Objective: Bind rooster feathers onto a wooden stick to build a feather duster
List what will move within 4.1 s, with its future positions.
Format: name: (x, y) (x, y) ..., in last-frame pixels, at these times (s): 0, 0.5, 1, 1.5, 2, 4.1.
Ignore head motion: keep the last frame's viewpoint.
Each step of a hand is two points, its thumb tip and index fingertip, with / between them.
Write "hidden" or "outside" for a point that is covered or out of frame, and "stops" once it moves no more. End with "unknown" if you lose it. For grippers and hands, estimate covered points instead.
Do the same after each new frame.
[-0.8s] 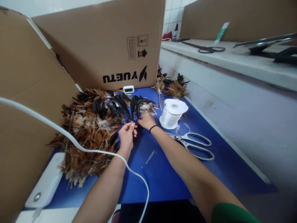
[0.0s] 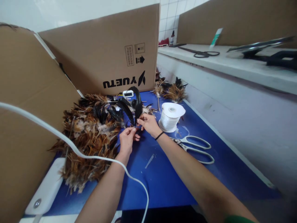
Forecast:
bunch of black feathers on a wooden stick: (129, 115) (134, 111) (135, 112) (135, 112) (135, 112) (119, 113)
left hand: (137, 128)/(136, 129) (138, 129)/(137, 130) (138, 129)/(137, 128) (138, 129)/(138, 129) (138, 129)/(139, 129) (127, 124)/(129, 126)
right hand: (137, 120)/(139, 121) (137, 122)/(139, 122) (137, 123)/(139, 122) (137, 124)/(139, 123) (136, 124)/(138, 123) (125, 90)/(126, 94)

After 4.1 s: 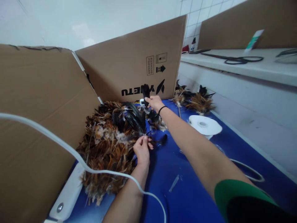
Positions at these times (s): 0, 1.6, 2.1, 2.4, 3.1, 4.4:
bunch of black feathers on a wooden stick: (138, 122) (144, 124) (144, 122) (145, 123) (147, 126) (149, 122)
broad black feather: (146, 92) (157, 114) (161, 111) (163, 107) (160, 111) (152, 116)
right hand: (145, 98)/(146, 102) (155, 119)/(157, 124) (160, 115)/(161, 119) (161, 113)/(166, 118) (157, 115)/(163, 120) (155, 129)/(156, 127)

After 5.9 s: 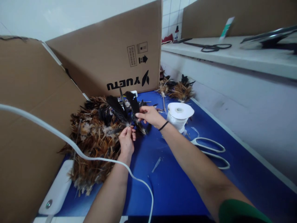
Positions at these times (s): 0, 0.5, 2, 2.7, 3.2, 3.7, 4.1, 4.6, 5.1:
bunch of black feathers on a wooden stick: (121, 113) (124, 114) (121, 113) (121, 114) (126, 113) (127, 114) (121, 114) (123, 113) (120, 113)
right hand: (136, 115)/(138, 116) (135, 116)/(140, 117) (148, 126)/(145, 125) (138, 121)/(139, 121) (137, 122)/(138, 119) (138, 122)/(139, 119) (139, 121)/(140, 119) (133, 125)/(134, 126) (139, 123)/(138, 118)

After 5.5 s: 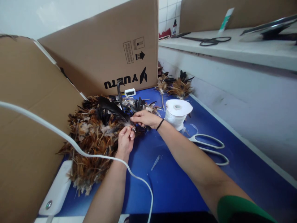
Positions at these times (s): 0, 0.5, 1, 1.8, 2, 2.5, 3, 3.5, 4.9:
bunch of black feathers on a wooden stick: (118, 113) (119, 113) (128, 110) (131, 109) (131, 108) (130, 110) (131, 111) (124, 108) (132, 108)
white binding ribbon from spool: (191, 128) (191, 128) (191, 128) (191, 128) (191, 128) (191, 128) (191, 128) (168, 125) (197, 124)
left hand: (131, 127)/(132, 129) (133, 127)/(133, 128) (135, 127)/(137, 129) (135, 127)/(138, 130) (135, 127)/(137, 131) (133, 126)/(136, 129) (133, 127)/(135, 130) (131, 126)/(132, 128) (137, 128)/(138, 130)
right hand: (132, 120)/(134, 121) (133, 113)/(139, 114) (136, 115)/(138, 115) (139, 117)/(137, 117) (138, 119)/(137, 119) (138, 130)/(134, 128) (142, 125)/(137, 123) (171, 128)/(168, 129) (204, 115)/(205, 118)

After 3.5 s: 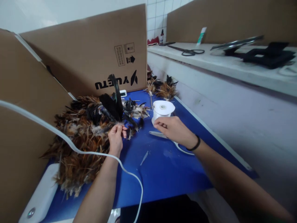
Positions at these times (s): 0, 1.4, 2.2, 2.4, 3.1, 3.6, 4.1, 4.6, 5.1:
bunch of black feathers on a wooden stick: (115, 108) (123, 108) (123, 108) (122, 109) (122, 109) (124, 108) (134, 111) (144, 114) (139, 114)
white binding ribbon from spool: (155, 123) (178, 122) (159, 137) (159, 137) (159, 137) (158, 141) (147, 135) (143, 133) (140, 132)
left hand: (122, 125)/(123, 127) (128, 127)/(129, 129) (128, 127)/(128, 130) (128, 127)/(128, 130) (126, 126)/(128, 129) (127, 127)/(129, 130) (132, 128)/(135, 131) (140, 133)/(141, 135) (135, 131)/(136, 135)
right hand: (157, 126)/(154, 127) (182, 114)/(183, 116) (150, 154)/(148, 153) (145, 159)/(145, 159) (150, 160)/(149, 156) (158, 154)/(160, 157) (142, 131)/(142, 132) (141, 132)/(141, 130) (144, 132)/(143, 133)

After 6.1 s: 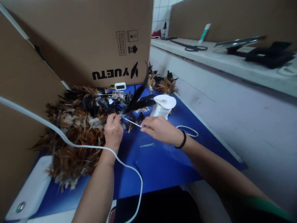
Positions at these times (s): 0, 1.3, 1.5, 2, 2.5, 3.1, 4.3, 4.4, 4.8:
bunch of black feathers on a wooden stick: (134, 103) (139, 100) (139, 103) (129, 113) (131, 103) (126, 98) (140, 103) stops
white binding ribbon from spool: (133, 123) (127, 122) (130, 123) (124, 112) (120, 117) (122, 119) (128, 118) stops
left hand: (118, 120)/(122, 120) (121, 119)/(125, 120) (121, 119)/(124, 121) (117, 121)/(122, 120) (116, 119)/(118, 126) (117, 118)/(119, 123) (127, 122)/(129, 121) (129, 122)/(130, 121) (127, 117)/(128, 118)
right hand: (142, 129)/(142, 128) (132, 127)/(129, 128) (137, 128)/(137, 132) (127, 106)/(128, 108) (126, 113)/(129, 116) (125, 123)/(123, 123) (127, 115)/(131, 123) (129, 115)/(131, 121) (130, 114)/(134, 120)

